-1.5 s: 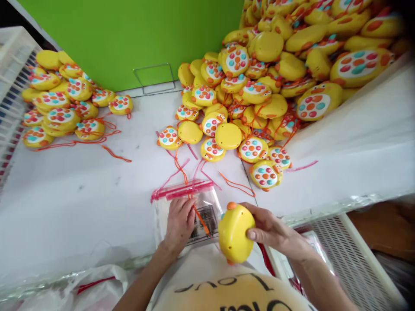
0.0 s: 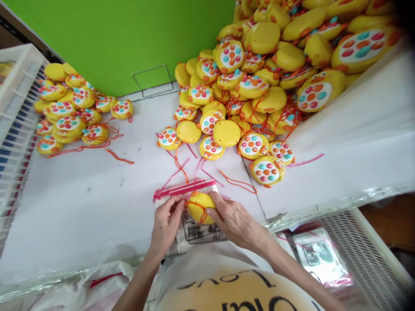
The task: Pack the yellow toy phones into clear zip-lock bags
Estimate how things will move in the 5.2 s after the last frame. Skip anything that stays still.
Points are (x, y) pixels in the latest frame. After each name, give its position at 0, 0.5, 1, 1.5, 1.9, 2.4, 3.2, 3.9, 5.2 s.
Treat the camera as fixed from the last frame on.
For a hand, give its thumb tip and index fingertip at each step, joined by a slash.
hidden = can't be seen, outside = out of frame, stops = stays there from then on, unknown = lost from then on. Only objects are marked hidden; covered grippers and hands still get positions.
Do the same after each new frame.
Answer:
yellow toy phone: (202, 208) (196, 224) (200, 228) (200, 229) (199, 231) (201, 231) (201, 224) stops
orange lanyard: (200, 211) (190, 218) (184, 224) (184, 224) hidden hidden (188, 216) (191, 216) (194, 213)
left hand: (186, 201)/(188, 202) (182, 200)/(185, 205) (179, 201)/(183, 204) (184, 204)/(188, 199) (185, 204)/(189, 197) (186, 207)/(192, 202) (179, 203)/(180, 204) (177, 205)/(179, 204) (175, 205)/(176, 203)
right hand: (208, 209)/(206, 202) (197, 208)/(200, 211) (194, 209)/(196, 209) (191, 206)/(188, 203) (184, 201)/(184, 200) (184, 199)/(185, 203) (262, 185)/(259, 185) (255, 181)/(252, 177) (213, 196)/(215, 196)

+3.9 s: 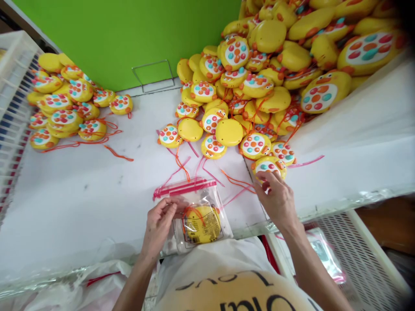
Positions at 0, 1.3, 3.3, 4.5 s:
left hand: (178, 203)/(180, 202) (176, 203)/(177, 202) (156, 178)/(155, 175) (193, 156)/(195, 160)
right hand: (257, 182)/(254, 177) (215, 195)/(217, 195) (241, 219)/(234, 218) (243, 214)/(237, 213)

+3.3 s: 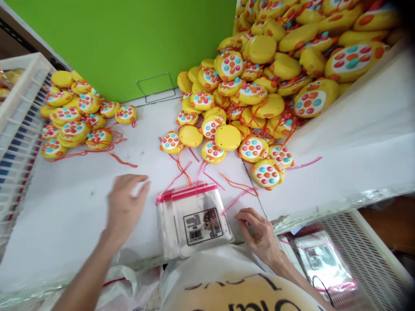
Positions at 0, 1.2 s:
left hand: (159, 183)/(158, 180) (193, 162)/(196, 165)

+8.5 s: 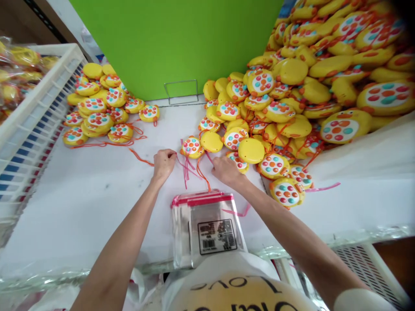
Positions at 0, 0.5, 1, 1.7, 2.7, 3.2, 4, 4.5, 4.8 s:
yellow toy phone: (286, 193) (286, 193) (286, 193) (286, 192) (239, 185) (224, 198) (239, 155) (238, 203) (234, 223)
thin pink strip: (237, 213) (237, 213) (221, 203) hidden hidden hidden hidden hidden hidden
left hand: (175, 154)/(178, 154) (162, 152)/(165, 150) (215, 196)/(219, 181) (154, 147)/(152, 139) (197, 188)/(198, 195) (211, 198)/(216, 178) (219, 217)/(220, 213) (214, 214)/(217, 209) (212, 216)/(218, 213)
right hand: (209, 171)/(212, 165) (218, 175)/(214, 174) (231, 209)/(228, 212) (275, 203)/(295, 182) (257, 177)/(232, 180) (225, 211)/(221, 192) (251, 161)/(250, 150) (248, 207)/(242, 198) (246, 221)/(230, 211)

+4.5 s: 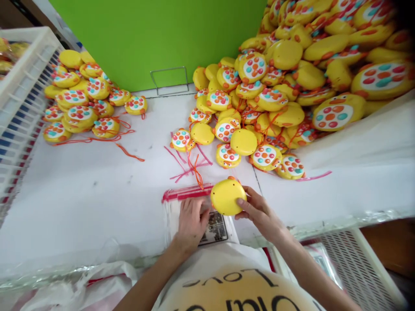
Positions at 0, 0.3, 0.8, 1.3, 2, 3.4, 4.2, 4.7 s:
yellow toy phone: (228, 196) (223, 216) (207, 201) (201, 220) (197, 236) (199, 231) hidden hidden
clear zip-lock bag: (204, 221) (204, 221) (204, 221) (202, 224) (197, 230) (193, 228) hidden hidden
left hand: (206, 208)/(208, 202) (203, 210)/(209, 206) (187, 219)/(192, 214) (184, 198)/(186, 200) (183, 209)/(188, 215) (171, 212)/(172, 216) (168, 173)/(166, 168) (227, 150)/(223, 145)
right hand: (238, 199)/(233, 190) (234, 214)/(220, 204) (217, 206)/(211, 191) (206, 210)/(202, 210) (184, 203)/(184, 207) (218, 204)/(214, 208) (250, 183)/(245, 178) (237, 171)/(235, 161)

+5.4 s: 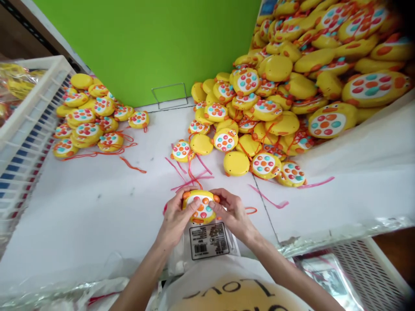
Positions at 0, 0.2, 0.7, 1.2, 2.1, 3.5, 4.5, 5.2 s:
yellow toy phone: (201, 206) (198, 210) (193, 201) (203, 210) (221, 207) (208, 242) (202, 247) (203, 250)
clear zip-lock bag: (206, 237) (206, 237) (206, 237) (206, 237) (206, 237) (202, 241) (196, 245) (196, 247)
orange lanyard: (250, 210) (250, 210) (185, 241) (184, 230) (220, 207) (193, 240) (189, 246) (190, 248)
left hand: (201, 200)/(197, 191) (196, 201)/(194, 195) (180, 200)/(202, 210) (192, 232)/(195, 237) (201, 221)/(204, 216) (187, 214)/(188, 218) (185, 220)/(189, 219) (185, 225)/(190, 224)
right hand: (209, 203)/(206, 196) (206, 206)/(204, 201) (197, 209)/(197, 192) (209, 219)/(202, 200) (226, 218)/(223, 200) (204, 237)/(203, 233) (184, 219)/(185, 218) (189, 214)/(190, 218)

